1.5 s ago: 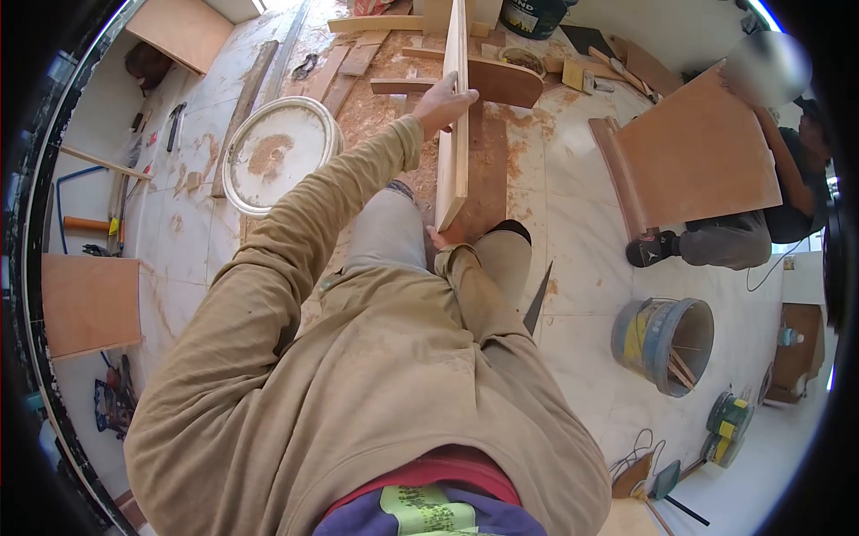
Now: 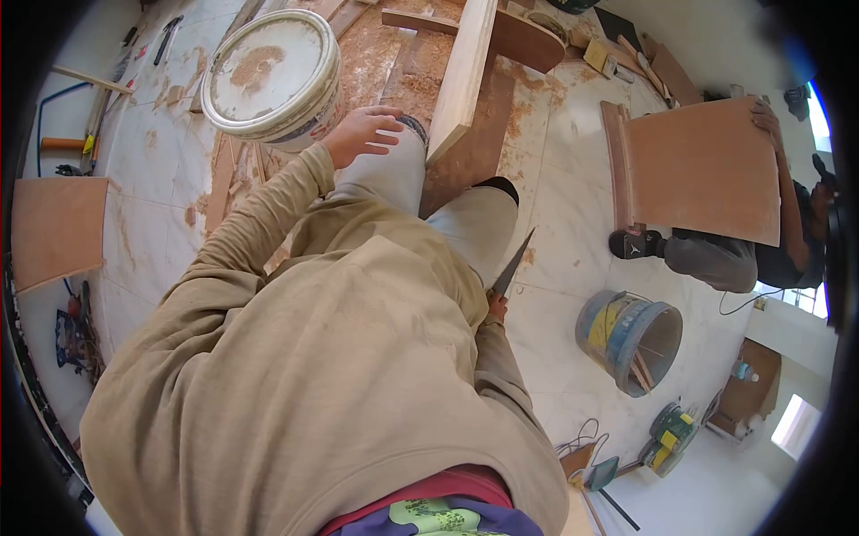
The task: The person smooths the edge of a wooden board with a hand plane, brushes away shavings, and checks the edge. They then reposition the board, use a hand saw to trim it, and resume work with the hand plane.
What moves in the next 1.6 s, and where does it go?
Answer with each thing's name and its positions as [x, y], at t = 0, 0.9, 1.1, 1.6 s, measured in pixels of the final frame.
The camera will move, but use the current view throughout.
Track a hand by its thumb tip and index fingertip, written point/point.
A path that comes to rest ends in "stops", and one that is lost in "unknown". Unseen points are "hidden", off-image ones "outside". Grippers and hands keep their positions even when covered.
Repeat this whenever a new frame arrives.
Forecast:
hand saw with yellow handle: [507, 276] [533, 271] [522, 278] [513, 290]
left hand: [396, 117]/[400, 114] [338, 111]/[347, 104] [325, 114]/[333, 106] [402, 137]/[408, 131]
right hand: [481, 298]/[496, 292] [509, 297]/[530, 284] [489, 305]/[513, 295] [461, 325]/[471, 319]

